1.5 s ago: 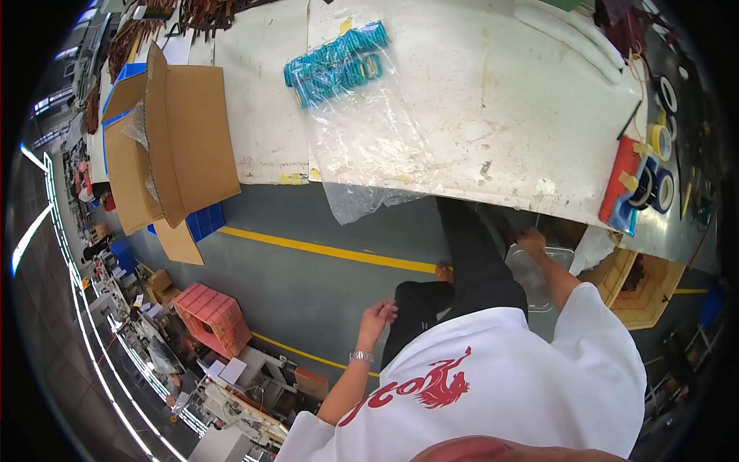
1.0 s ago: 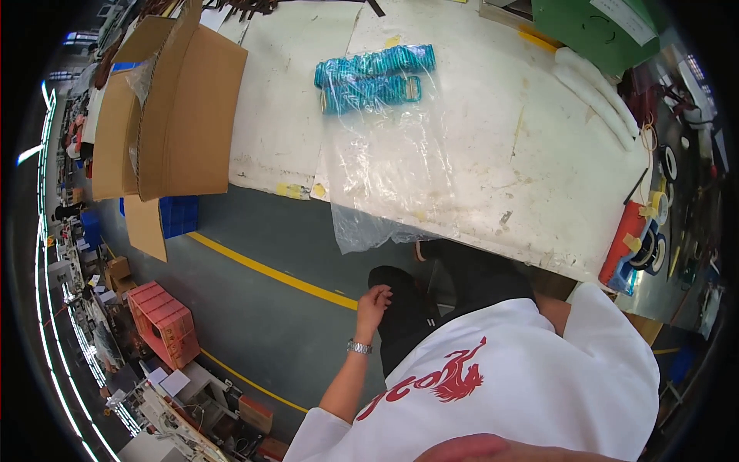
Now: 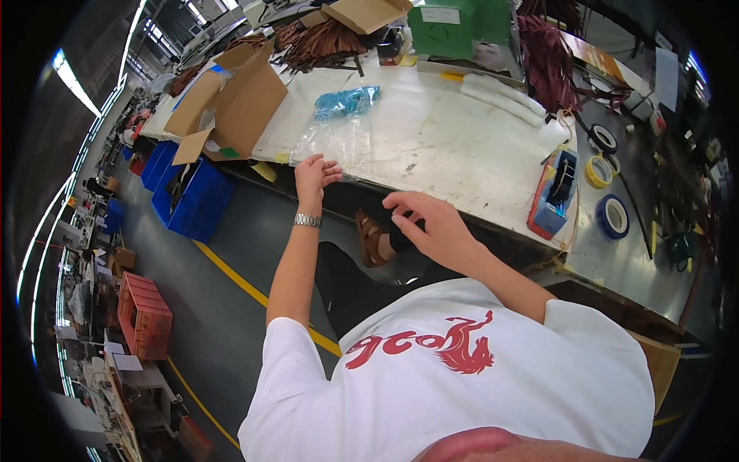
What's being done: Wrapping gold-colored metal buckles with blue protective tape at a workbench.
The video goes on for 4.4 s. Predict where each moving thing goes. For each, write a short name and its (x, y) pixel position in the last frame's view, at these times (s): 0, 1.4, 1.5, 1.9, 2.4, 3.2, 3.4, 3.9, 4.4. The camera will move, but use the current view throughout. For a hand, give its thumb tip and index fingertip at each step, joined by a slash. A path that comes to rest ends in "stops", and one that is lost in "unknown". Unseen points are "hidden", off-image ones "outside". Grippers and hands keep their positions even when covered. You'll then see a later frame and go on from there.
clear plastic bag of blue-wrapped buckles: (338, 129) (343, 120) (349, 118) (342, 113) (336, 116) (341, 121) (343, 125) (335, 131) (331, 128)
left hand: (321, 159)/(325, 154) (334, 135)/(338, 124) (354, 127)/(358, 124) (347, 117)/(344, 108) (362, 117)/(353, 100) (361, 118)/(359, 99) (370, 123)/(365, 102) (350, 120)/(356, 104) (350, 117)/(354, 100)
right hand: (398, 221)/(392, 205) (365, 125)/(366, 140) (369, 128)/(370, 142) (364, 124)/(363, 139) (358, 125)/(360, 141) (362, 121)/(366, 135) (362, 112)/(370, 129) (364, 117)/(372, 135) (358, 122)/(367, 131)

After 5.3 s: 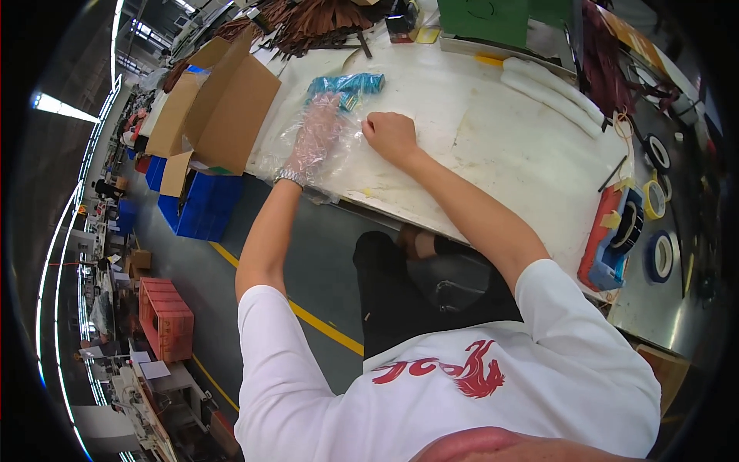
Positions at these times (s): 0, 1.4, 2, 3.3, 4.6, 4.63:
white wrapping sheet with gold buckles: (553, 102) (534, 92) (520, 114) (486, 173) (479, 166) (478, 166)
left hand: (342, 122)/(337, 95) (513, 91)/(517, 74) (492, 113)/(493, 96) (468, 170)/(462, 167) (469, 146)/(469, 143) (470, 145)/(469, 142)
right hand: (363, 124)/(371, 130) (559, 111)/(555, 106) (549, 137)/(550, 117) (504, 173)/(502, 164) (497, 161)/(494, 158) (498, 161)/(494, 158)

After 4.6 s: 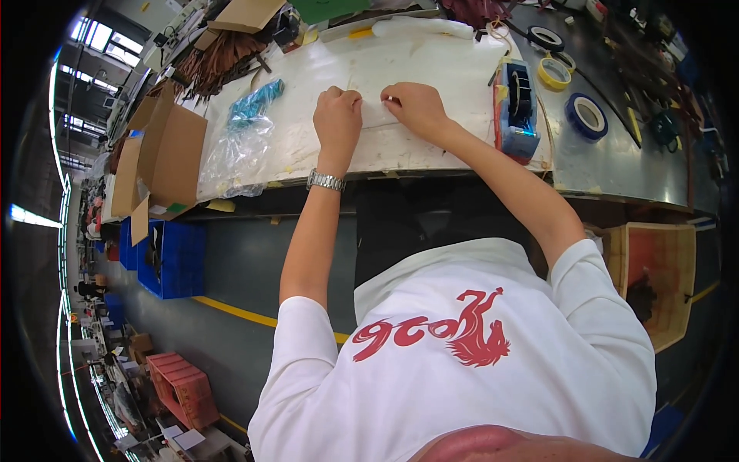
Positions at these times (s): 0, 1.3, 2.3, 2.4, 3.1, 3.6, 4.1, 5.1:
white wrapping sheet with gold buckles: (373, 114) (377, 111) (382, 111) (383, 112) (366, 115) (375, 119) (364, 93) (380, 87)
left hand: (360, 102)/(359, 99) (380, 102)/(373, 91) (381, 103)/(380, 97) (381, 99)/(381, 92) (343, 100)/(345, 96) (356, 126)/(354, 116) (337, 105)/(337, 90) (344, 74)/(340, 76)
right hand: (387, 103)/(385, 103) (399, 118)/(388, 96) (408, 130)/(383, 110) (407, 131)/(383, 112) (392, 106)/(383, 84) (394, 128)/(394, 103) (393, 94)/(387, 81) (403, 72)/(412, 74)

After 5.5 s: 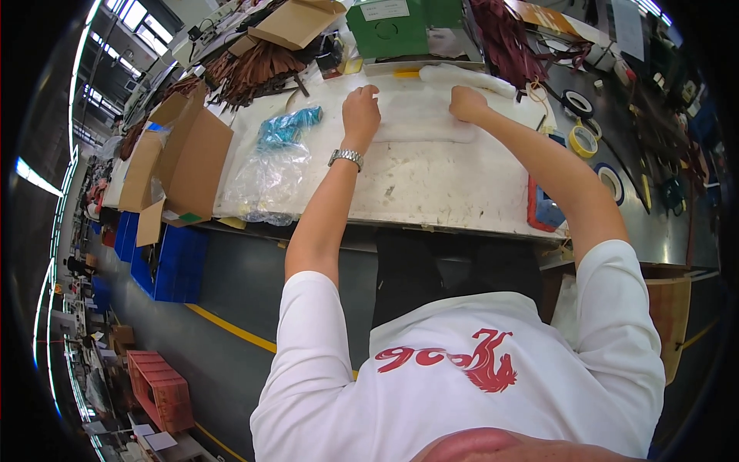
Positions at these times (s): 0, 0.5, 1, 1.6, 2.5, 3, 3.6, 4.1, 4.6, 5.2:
white wrapping sheet with gold buckles: (420, 121) (399, 123) (409, 136) (413, 148) (411, 152) (405, 154) (408, 154) (408, 166) stops
left hand: (379, 101)/(378, 96) (354, 130)/(352, 123) (387, 149)/(391, 136) (388, 168)/(390, 156) (368, 166)/(369, 158) (351, 172)/(357, 157) (377, 169)/(383, 155) (370, 192)/(372, 180) (358, 182)/(358, 167) (365, 127)/(356, 131)
right hand: (451, 105)/(454, 103) (437, 129)/(439, 119) (436, 156)/(436, 139) (442, 169)/(439, 151) (462, 182)/(464, 170) (464, 183)/(456, 166) (452, 175)/(447, 168) (453, 206)/(443, 195) (457, 171)/(451, 155) (449, 150)/(458, 136)

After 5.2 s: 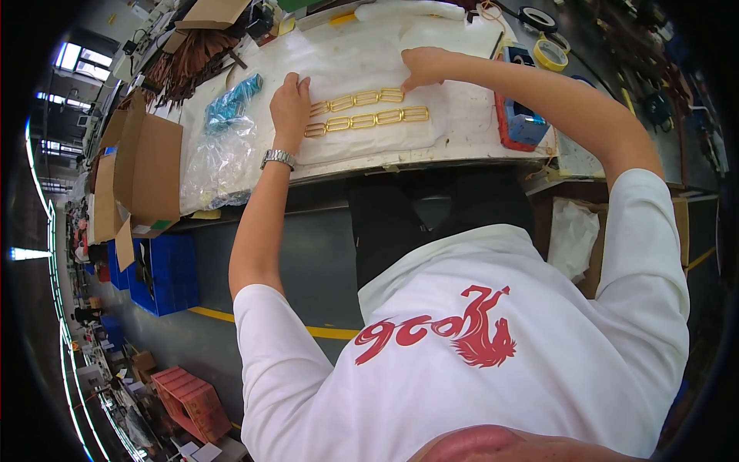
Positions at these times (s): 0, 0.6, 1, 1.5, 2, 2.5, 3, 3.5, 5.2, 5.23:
white wrapping sheet with gold buckles: (363, 106) (365, 97) (365, 84) (364, 84) (366, 91) (367, 105) (370, 113) (371, 113) (372, 98) (372, 98)
left hand: (309, 79)/(300, 84) (316, 69)/(305, 71) (317, 59)/(308, 57) (329, 115)/(326, 109) (312, 136)/(312, 135) (312, 182)/(312, 179) (321, 139)/(315, 129) (324, 177)/(323, 173) (290, 211)/(283, 191) (292, 221)/(288, 209)
right hand: (405, 82)/(412, 67) (416, 69)/(418, 63) (419, 53)/(417, 42) (421, 108)/(419, 92) (429, 124)/(426, 115) (431, 173)/(433, 165) (415, 129)/(412, 112) (427, 164)/(422, 158) (505, 207)/(501, 207) (498, 203)/(494, 202)

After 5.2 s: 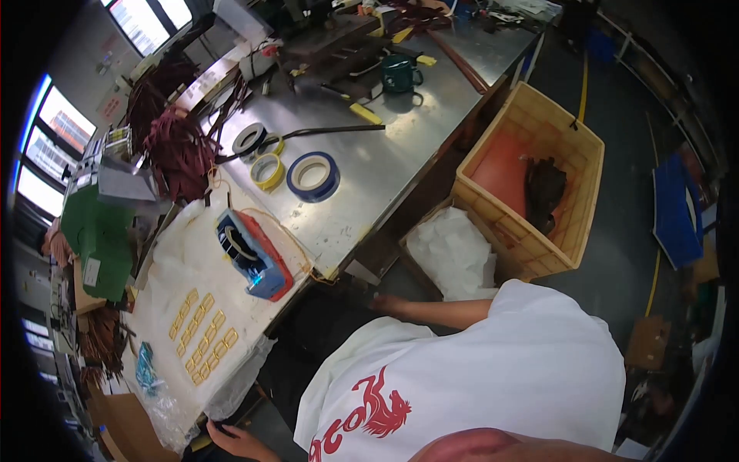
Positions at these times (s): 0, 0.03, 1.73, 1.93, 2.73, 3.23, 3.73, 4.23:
white wrapping sheet with gold buckles: (206, 336) (206, 336) (206, 336) (206, 336) (195, 323) (199, 321) stops
left hand: (228, 416)/(212, 408) (235, 421)/(226, 416) (303, 369)/(312, 369) (321, 385)/(328, 385) (205, 305)/(201, 300) (230, 341)/(228, 340) (243, 337)/(239, 334) (240, 337)/(237, 340)
right hand: (376, 286)/(373, 288) (368, 288)/(366, 289) (418, 261)/(416, 262) (399, 279)/(398, 279) (282, 235)/(283, 244) (278, 248)/(286, 257) (269, 256)/(278, 263) (271, 260)/(278, 262)

